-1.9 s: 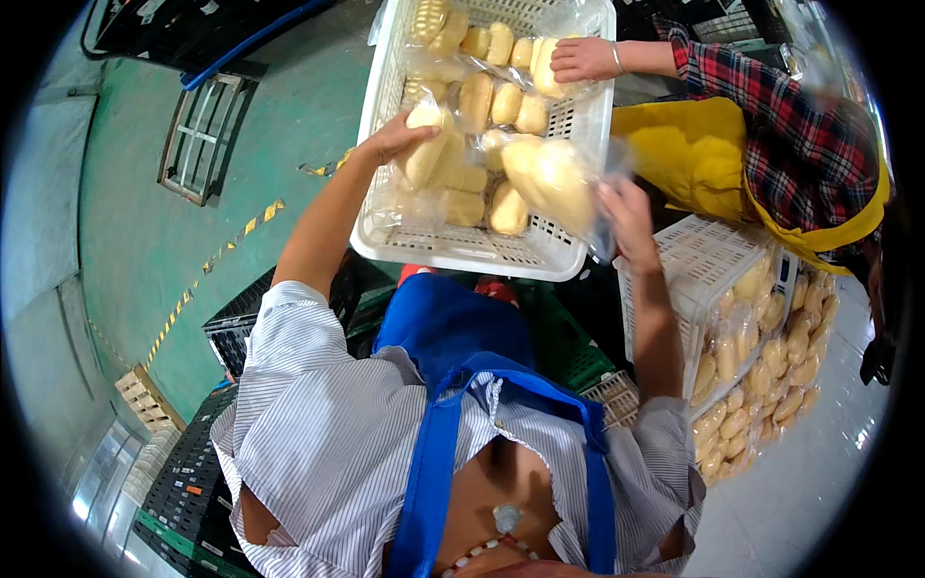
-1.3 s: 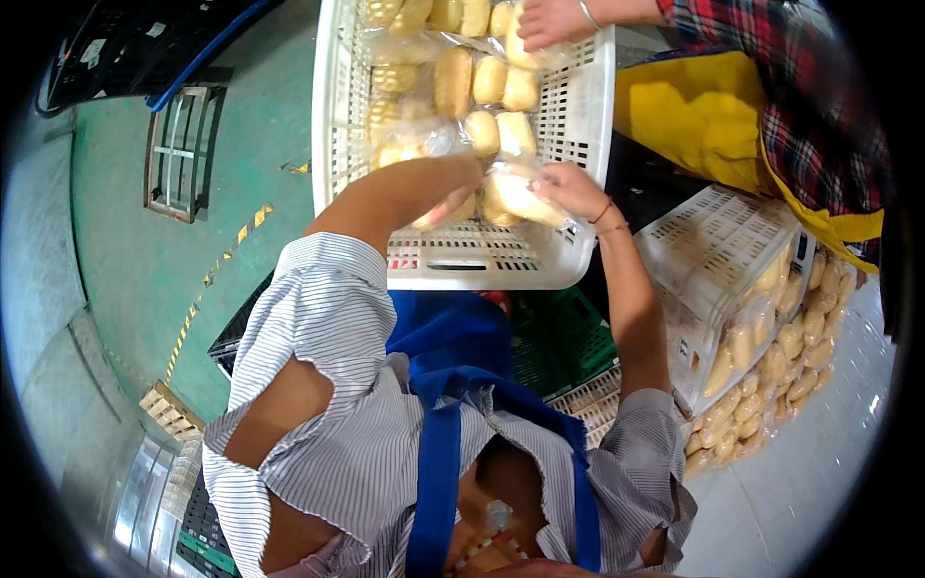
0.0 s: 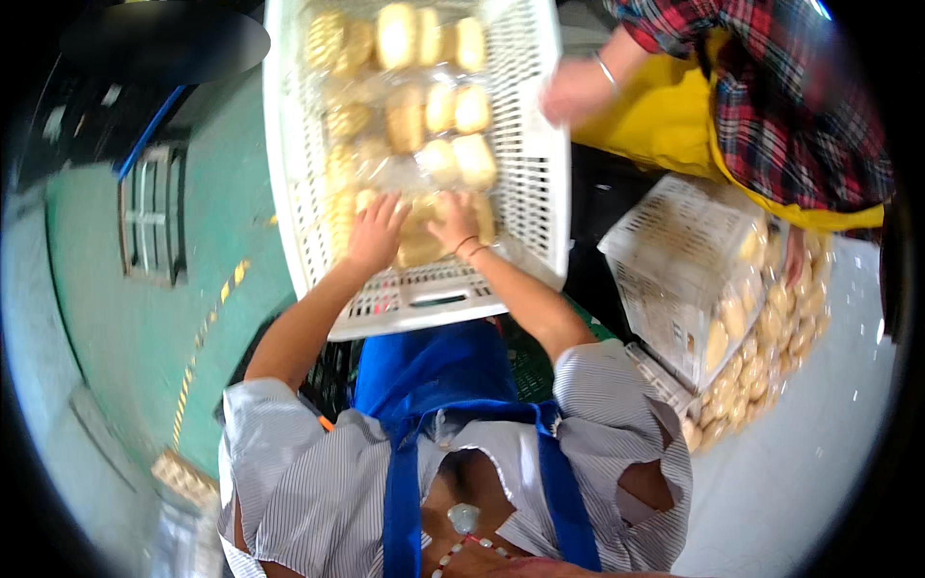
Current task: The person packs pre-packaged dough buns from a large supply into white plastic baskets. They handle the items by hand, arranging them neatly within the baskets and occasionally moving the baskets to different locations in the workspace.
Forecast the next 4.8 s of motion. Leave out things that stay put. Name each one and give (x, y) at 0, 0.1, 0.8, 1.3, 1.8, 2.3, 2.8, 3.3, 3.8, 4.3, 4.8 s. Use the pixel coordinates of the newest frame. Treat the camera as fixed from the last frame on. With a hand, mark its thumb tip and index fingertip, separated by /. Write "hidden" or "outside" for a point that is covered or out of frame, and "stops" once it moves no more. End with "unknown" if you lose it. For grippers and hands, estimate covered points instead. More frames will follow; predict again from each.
clear bag of dough buns: (361, 220) (363, 213) hidden hidden hidden hidden hidden hidden hidden hidden (369, 258)
clear bag of dough buns: hidden hidden (784, 422) (778, 399) (791, 426) (758, 373) (753, 371) (751, 379) (737, 398) (462, 369) (490, 220)
clear bag of dough buns: hidden hidden hidden hidden hidden (777, 376) (766, 374) (770, 375) (777, 398) (706, 340) (631, 354)
left hand: (396, 245)/(404, 212) (402, 261)/(418, 228) (534, 213)/(538, 193) (722, 392)/(724, 391) (771, 392)/(784, 361) (746, 351)/(735, 333) (739, 347)/(725, 331) (732, 351)/(720, 335) (713, 373)/(705, 345) (412, 332)/(416, 308) (476, 205)/(475, 201)
right hand: (425, 226)/(442, 196) (413, 222)/(427, 196) (737, 396)/(739, 390) (766, 399)/(774, 398) (787, 413)/(795, 410) (762, 370)/(777, 369) (758, 384)/(777, 379) (768, 386)/(783, 383) (764, 401)/(777, 402) (724, 370)/(723, 349) (669, 373)/(650, 352)

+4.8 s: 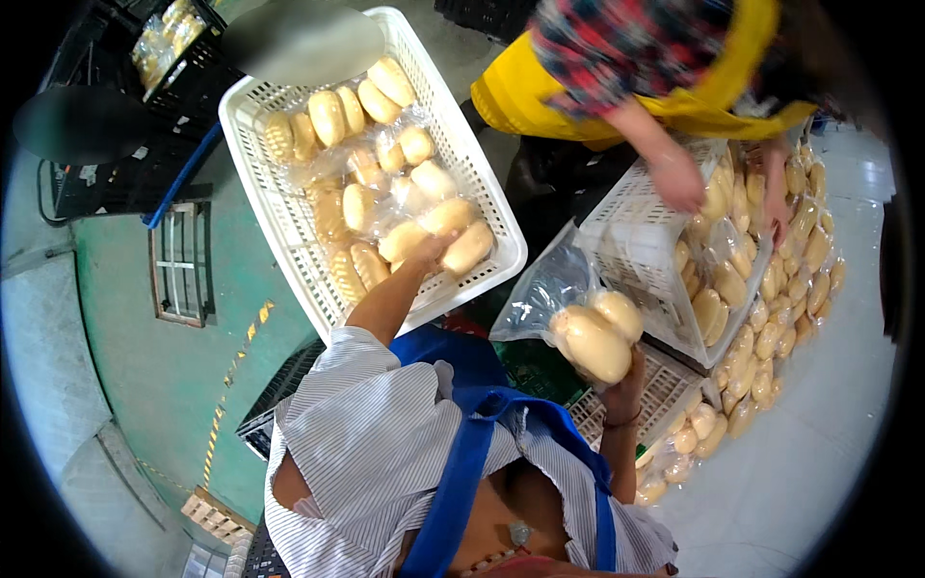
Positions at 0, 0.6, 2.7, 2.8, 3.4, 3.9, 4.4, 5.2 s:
clear bag of dough buns: (597, 334) (518, 258) (396, 241) (400, 249) hidden hidden hidden hidden
clear bag of dough buns: (828, 325) (828, 325) (828, 325) (828, 325) (828, 325) (825, 340) (830, 348) (734, 318)
left hand: (450, 226)/(451, 224) (461, 234)/(444, 232) (444, 229)/(438, 210) (439, 255)/(427, 246) (687, 341)/(687, 340) (691, 343)/(700, 335) (723, 348)/(724, 339) (746, 310)/(737, 299)
right hand: (638, 345)/(615, 328) (565, 265)/(540, 254) (482, 317)/(478, 295) (536, 339)/(531, 314) (769, 380)/(775, 377) (804, 347)/(819, 354) (832, 360)/(834, 359) (800, 315)/(811, 313)

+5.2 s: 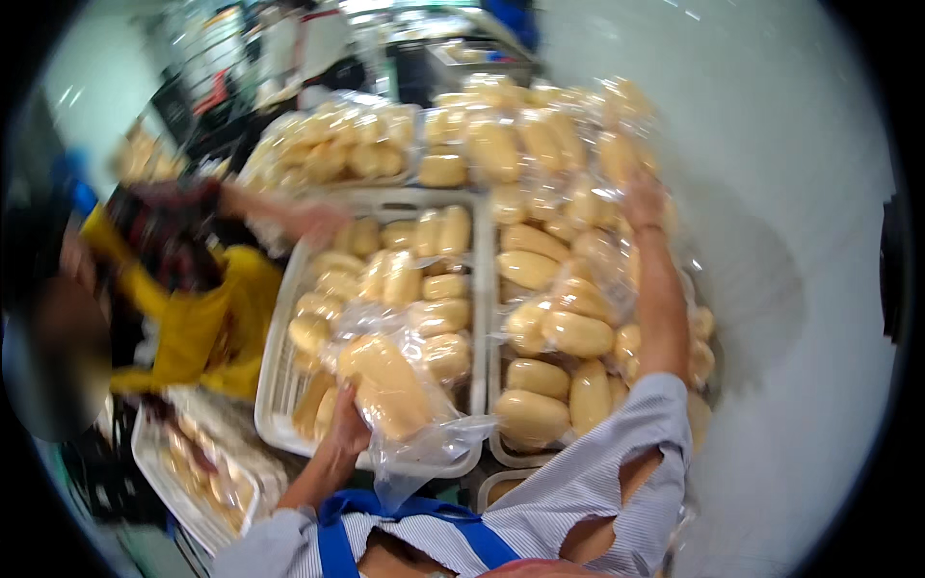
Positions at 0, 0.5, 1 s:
clear bag of dough buns: (387, 384) (269, 448) (205, 488)
clear bag of dough buns: (623, 158) (596, 223) (522, 361)
left hand: (350, 375)/(374, 363) (255, 431)/(288, 407) (194, 487)/(208, 478)

